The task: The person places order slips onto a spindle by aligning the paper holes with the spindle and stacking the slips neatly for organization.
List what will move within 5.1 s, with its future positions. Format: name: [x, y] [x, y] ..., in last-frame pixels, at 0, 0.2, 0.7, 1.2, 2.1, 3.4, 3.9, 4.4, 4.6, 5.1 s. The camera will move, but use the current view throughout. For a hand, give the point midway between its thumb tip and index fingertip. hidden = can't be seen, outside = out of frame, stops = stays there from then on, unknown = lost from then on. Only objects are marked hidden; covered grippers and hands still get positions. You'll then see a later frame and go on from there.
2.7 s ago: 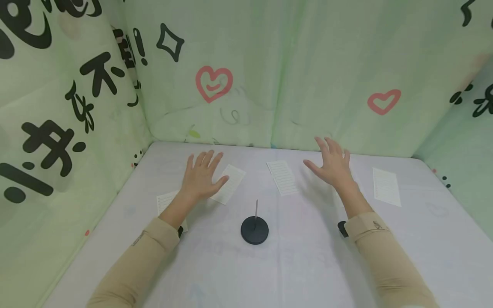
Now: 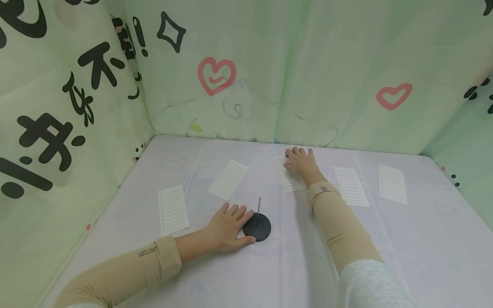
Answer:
white lined order slip: [286, 175] [287, 175] [287, 175] [288, 174] [288, 172] [299, 182] [295, 191] [285, 204] stops
right hand: [292, 160] [292, 160] [291, 159] [290, 157] [294, 155] [312, 164] [304, 169] [289, 176] [286, 178] [290, 190]

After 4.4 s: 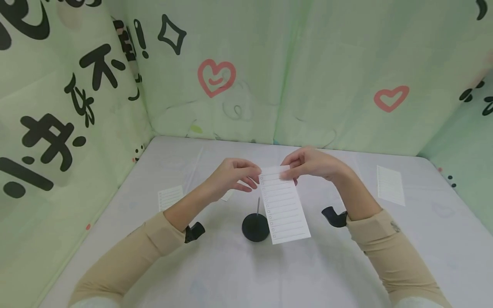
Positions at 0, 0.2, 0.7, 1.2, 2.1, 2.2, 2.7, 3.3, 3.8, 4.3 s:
white lined order slip: [283, 204] [283, 207] [281, 207] [284, 208] [284, 218] [284, 218] [283, 218] [283, 219] [281, 229] [279, 238]
left hand: [266, 172] [266, 174] [264, 177] [262, 182] [261, 195] [261, 195] [262, 196] [264, 197] [261, 211] [258, 220]
right hand: [287, 176] [285, 178] [289, 190] [306, 217] [308, 225] [308, 226] [307, 226] [306, 227] [306, 235] [302, 244]

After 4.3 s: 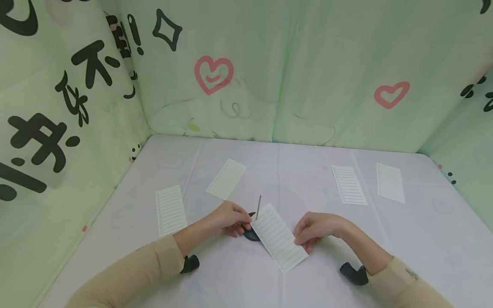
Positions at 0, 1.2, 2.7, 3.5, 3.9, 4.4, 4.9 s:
white lined order slip: [350, 185] [350, 185] [350, 185] [349, 184] [348, 184] [348, 183] [339, 187]
right hand: [302, 243] [301, 244] [352, 168] stops

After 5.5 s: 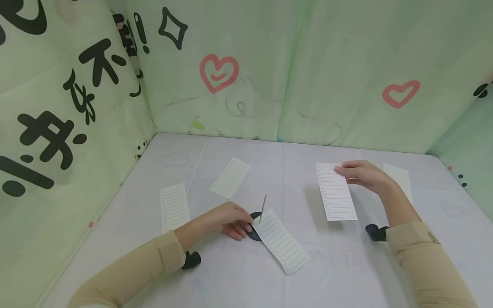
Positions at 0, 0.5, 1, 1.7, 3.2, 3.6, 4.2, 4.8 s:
white lined order slip: [336, 192] [321, 195] [303, 207] [293, 212] [292, 216] [290, 217] [289, 221] [284, 236]
left hand: [259, 220] [258, 183] [274, 177] [268, 187] [268, 195] [268, 196] [268, 199] [263, 218]
right hand: [339, 169] [319, 170] [299, 178] [293, 190] [315, 222] [315, 223] [312, 226] [309, 239]

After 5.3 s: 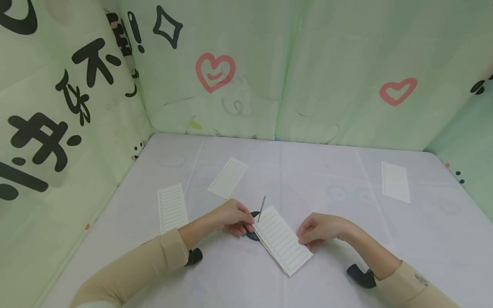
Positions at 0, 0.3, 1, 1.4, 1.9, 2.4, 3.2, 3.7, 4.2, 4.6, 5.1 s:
right hand: [305, 242] [306, 244] [305, 242] [324, 200] [367, 167] [395, 166] [408, 177] [405, 177] [408, 178] stops

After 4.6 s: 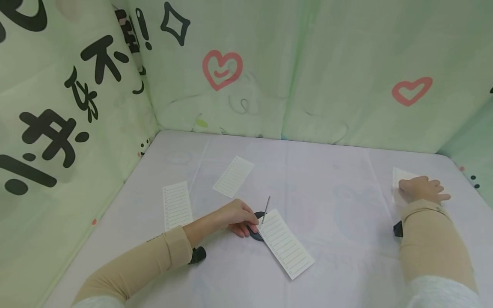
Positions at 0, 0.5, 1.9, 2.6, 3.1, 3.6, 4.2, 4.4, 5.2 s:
white lined order slip: [403, 180] [402, 181] [402, 183] hidden hidden hidden [295, 191] [294, 194] [292, 206]

